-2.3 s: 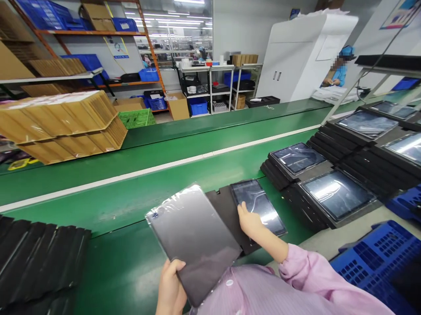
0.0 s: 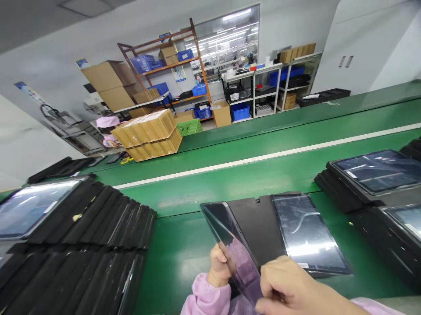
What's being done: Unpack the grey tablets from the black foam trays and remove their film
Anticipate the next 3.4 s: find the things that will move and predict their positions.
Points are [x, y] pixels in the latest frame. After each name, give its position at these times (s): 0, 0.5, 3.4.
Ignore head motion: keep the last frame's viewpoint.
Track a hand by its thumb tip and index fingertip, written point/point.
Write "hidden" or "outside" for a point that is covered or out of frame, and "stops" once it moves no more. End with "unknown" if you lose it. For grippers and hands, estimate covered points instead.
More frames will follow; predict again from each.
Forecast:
grey tablet with clear film: [234, 249] [227, 225] [404, 159]
left hand: [228, 257]/[223, 256] [231, 250]/[229, 239] [224, 236]/[215, 224]
right hand: [253, 297]/[272, 310] [244, 253]/[243, 231] [300, 241]/[294, 232]

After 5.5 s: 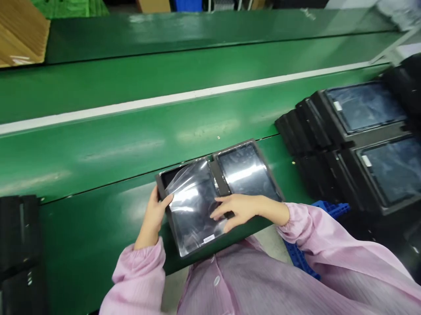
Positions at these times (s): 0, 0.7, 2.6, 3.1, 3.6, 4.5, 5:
grey tablet with clear film: [192, 206] [192, 206] [183, 235] [197, 221] [212, 206] [206, 238] [218, 209]
grey tablet with clear film: [247, 178] [247, 178] [222, 206] [220, 213] [219, 223] [209, 251] [211, 212]
left hand: [171, 195]/[159, 182] [233, 195]/[227, 184] [224, 238]/[220, 221] unknown
right hand: [222, 228]/[212, 219] [268, 185]/[267, 190] [240, 200]/[236, 195] unknown

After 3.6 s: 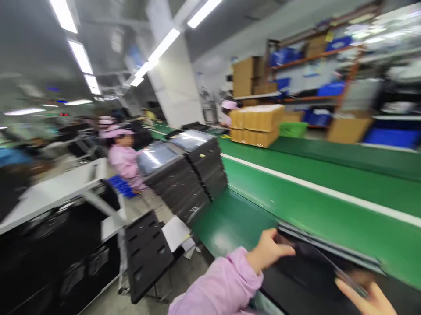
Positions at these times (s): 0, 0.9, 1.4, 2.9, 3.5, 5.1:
grey tablet with clear film: [329, 254] [315, 255] [325, 275] [321, 263] [318, 268] [332, 238]
grey tablet with clear film: [322, 276] [311, 264] [313, 272] [313, 266] [309, 268] [323, 239]
left hand: [300, 256]/[288, 246] [295, 252]/[295, 242] [312, 223]/[309, 222] [322, 226]/[321, 214] [306, 264]/[310, 245] [322, 247]/[325, 223]
right hand: [302, 240]/[304, 227] [359, 284]/[354, 267] [318, 267]/[331, 253] [323, 227]/[321, 214] [325, 269]/[319, 245] [343, 261]/[342, 230]

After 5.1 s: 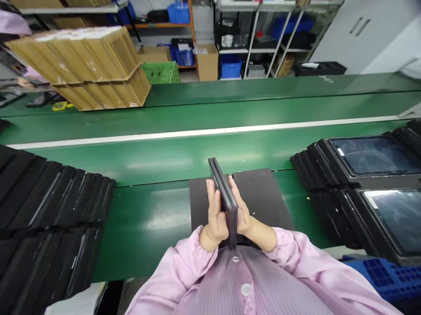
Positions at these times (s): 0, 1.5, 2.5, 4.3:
grey tablet with clear film: [226, 197] [261, 198] [234, 210] [238, 204]
grey tablet with clear film: [221, 199] [264, 239] hidden [291, 228]
left hand: [222, 215]/[217, 189] [245, 281]/[245, 235] [225, 273]/[223, 249] [221, 257]/[223, 243]
right hand: [237, 215]/[228, 187] [276, 196]/[255, 207] outside outside

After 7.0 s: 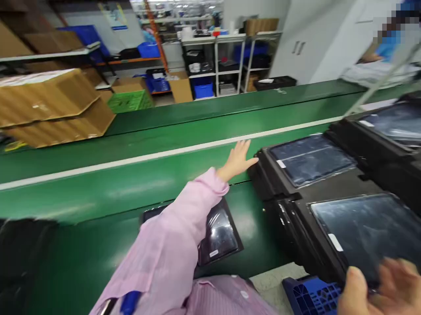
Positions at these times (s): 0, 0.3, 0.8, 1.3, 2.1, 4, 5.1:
left hand: [251, 162]/[244, 143] [133, 254]/[133, 242] [148, 263]/[141, 252] [149, 255]/[148, 250] [126, 260]/[125, 260] [188, 256]/[203, 253] unknown

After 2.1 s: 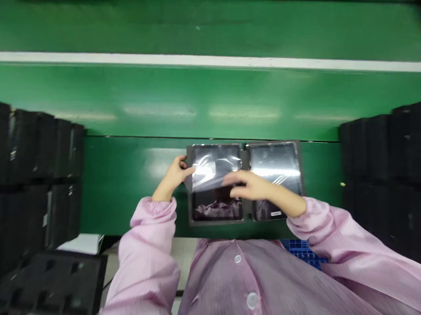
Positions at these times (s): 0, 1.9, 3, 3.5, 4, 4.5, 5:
grey tablet with clear film: [216, 182] [216, 182] hidden hidden [207, 194] [221, 217] [221, 177]
grey tablet with clear film: [276, 179] [276, 179] hidden hidden [209, 225] [215, 248] [214, 193]
left hand: [170, 186]/[167, 184] [243, 202]/[256, 201] unknown
right hand: [226, 196]/[221, 186] [297, 173]/[297, 175] unknown

